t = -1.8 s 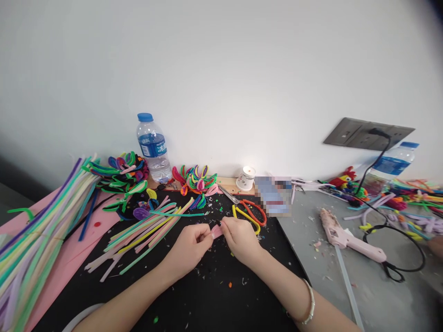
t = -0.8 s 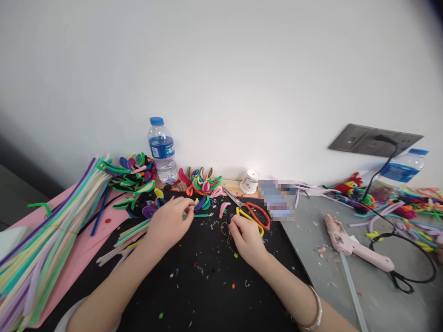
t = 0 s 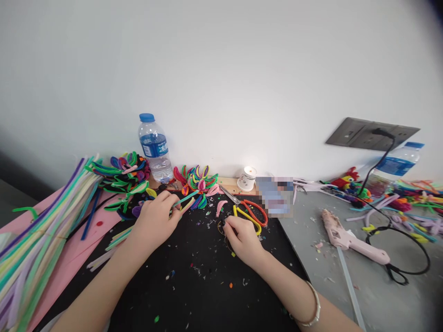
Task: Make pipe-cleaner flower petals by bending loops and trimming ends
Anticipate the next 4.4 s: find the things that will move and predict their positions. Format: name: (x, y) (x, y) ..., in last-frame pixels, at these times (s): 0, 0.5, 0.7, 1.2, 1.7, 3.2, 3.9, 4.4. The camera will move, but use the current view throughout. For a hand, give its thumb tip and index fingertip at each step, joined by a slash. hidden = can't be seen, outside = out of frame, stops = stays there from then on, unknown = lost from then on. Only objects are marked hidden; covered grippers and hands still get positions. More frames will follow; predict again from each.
teal pipe cleaner: (185, 199) (184, 206) (182, 207) (181, 209) (182, 208) (181, 198) (198, 216) (209, 248)
pink pipe cleaner: hidden hidden hidden hidden hidden (212, 198) (201, 218) (208, 255)
left hand: (176, 206)/(179, 209) (179, 214)/(177, 218) (179, 215)/(178, 215) (179, 213)/(178, 214) (180, 213)/(180, 213) (191, 203)/(195, 208) (209, 215)/(212, 225) (222, 240)/(225, 257)
right hand: (226, 224)/(234, 236) (226, 225)/(233, 238) (226, 225)/(232, 238) (226, 225)/(232, 237) (226, 225)/(231, 238) (229, 221)/(224, 223) (230, 221)/(227, 227) (226, 217)/(228, 225)

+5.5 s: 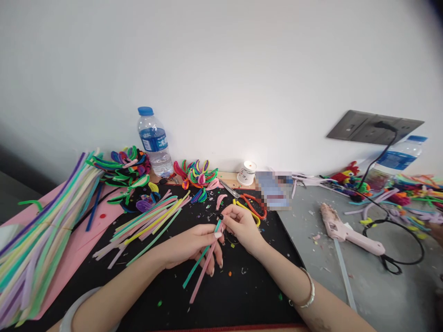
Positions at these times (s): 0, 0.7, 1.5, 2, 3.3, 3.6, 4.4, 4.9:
teal pipe cleaner: (203, 255) (196, 247) (191, 232) (187, 231) (187, 233) (186, 233) (194, 236) (192, 236)
pink pipe cleaner: (206, 262) (196, 251) (192, 235) (190, 233) (190, 236) (189, 236) (196, 238) (213, 222)
scissors with orange and yellow handles: (242, 201) (240, 200) (242, 201) (233, 204) (228, 209) (228, 209) (243, 197) (244, 198)
left hand: (223, 234)/(221, 243) (217, 222)/(215, 233) (205, 207)/(204, 217) (201, 203)/(202, 211) (203, 205)/(201, 213) (203, 205)/(201, 213) (212, 213)/(214, 223) (213, 214)/(217, 224)
right hand: (220, 216)/(223, 219) (237, 208)/(235, 201) (250, 212)/(253, 209) (230, 213)/(239, 209) (229, 217)/(232, 206) (230, 217)/(234, 209) (246, 198)/(248, 197) (234, 204)/(236, 213)

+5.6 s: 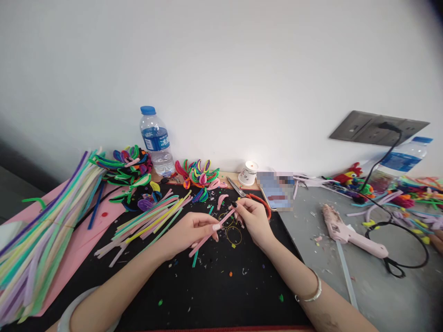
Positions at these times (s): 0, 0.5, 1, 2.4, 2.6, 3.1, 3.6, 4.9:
teal pipe cleaner: (199, 245) (199, 245) (199, 245) (199, 245) (199, 245) (199, 245) (199, 245) (219, 213)
pink pipe cleaner: (213, 230) (211, 224) (208, 220) (214, 215) (214, 215) (215, 214) (207, 217) hidden
left hand: (219, 226)/(220, 234) (216, 220)/(213, 229) (209, 210)/(205, 220) (214, 215)/(214, 209) (212, 213)/(212, 211) (212, 217)/(216, 213) (216, 222)/(219, 217) (189, 195)/(193, 204)
right hand: (234, 204)/(234, 211) (228, 208)/(227, 215) (222, 217)/(228, 223) (224, 216)/(223, 219) (224, 217)/(223, 220) (224, 216)/(223, 218) (221, 221)/(221, 224) (225, 220)/(226, 213)

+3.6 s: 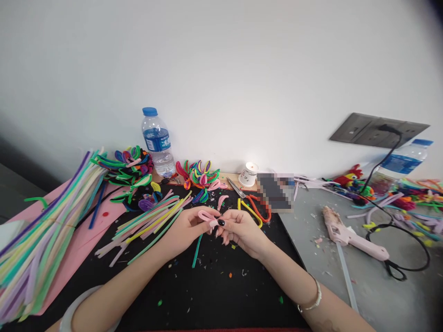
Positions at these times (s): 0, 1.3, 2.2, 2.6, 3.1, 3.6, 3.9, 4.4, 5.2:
teal pipe cleaner: (199, 244) (220, 214) (213, 222) (212, 222) (209, 215) (212, 232) (212, 241) (216, 226) (215, 218)
pink pipe cleaner: (207, 218) hidden (192, 215) (210, 214) (205, 213) hidden hidden hidden hidden
left hand: (216, 222)/(219, 218) (190, 196)/(194, 205) (187, 193)/(206, 196) (211, 214)/(224, 216) (206, 209)/(206, 225) (211, 229)/(200, 246) (211, 238)/(198, 253) (217, 232)/(206, 242) (210, 220)/(204, 232)
right hand: (222, 221)/(221, 225) (225, 221)/(226, 214) (219, 225)/(213, 222) (218, 227)/(219, 223) (221, 223)/(222, 216) (224, 219)/(226, 220) (220, 226)/(224, 226) (227, 215)/(232, 217) (230, 213)/(236, 212)

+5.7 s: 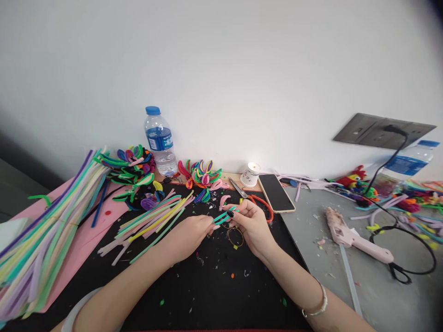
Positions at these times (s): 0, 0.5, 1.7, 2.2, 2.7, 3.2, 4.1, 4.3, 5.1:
teal pipe cleaner: (221, 219) (222, 217) (224, 212) (225, 213) (219, 207) (223, 210) (221, 215) (222, 212) (225, 241)
pink pipe cleaner: hidden hidden hidden hidden (209, 212) (210, 216) (212, 223) (209, 224) (213, 233)
left hand: (213, 225)/(208, 237) (214, 220)/(217, 229) (215, 215)/(217, 231) (217, 217)/(214, 233) (210, 210)/(209, 224) (214, 215)/(212, 230) (214, 215)/(209, 230) (213, 214)/(209, 229) (219, 233)/(212, 245)
right hand: (232, 213)/(239, 215) (235, 209)/(242, 211) (234, 207)/(235, 211) (234, 208)/(235, 211) (235, 207)/(237, 213) (234, 205)/(235, 209) (233, 214)/(233, 221) (230, 215)/(230, 216) (221, 239)/(221, 232)

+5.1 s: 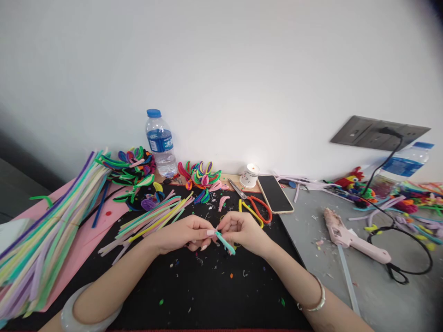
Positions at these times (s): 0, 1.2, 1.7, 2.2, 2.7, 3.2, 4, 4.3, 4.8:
teal pipe cleaner: (224, 241) (221, 235) (226, 233) (228, 232) (226, 226) (225, 231) (225, 226) (220, 216) (215, 208)
pink pipe cleaner: (212, 233) (213, 236) (217, 228) (219, 228) (216, 224) (216, 230) (217, 228) (210, 230) (210, 230)
left hand: (218, 232)/(211, 245) (218, 234)/(214, 245) (219, 225)/(218, 237) (220, 225)/(216, 238) (218, 223)/(215, 234) (220, 228)/(216, 239) (219, 227)/(215, 243) (217, 219)/(215, 235) (215, 217)/(216, 217)
right hand: (220, 239)/(220, 232) (216, 234)/(223, 243) (221, 224)/(223, 237) (222, 221)/(226, 235) (228, 215)/(228, 223) (223, 227)/(223, 231) (222, 219)/(227, 230) (229, 214)/(229, 220) (221, 222)/(222, 226)

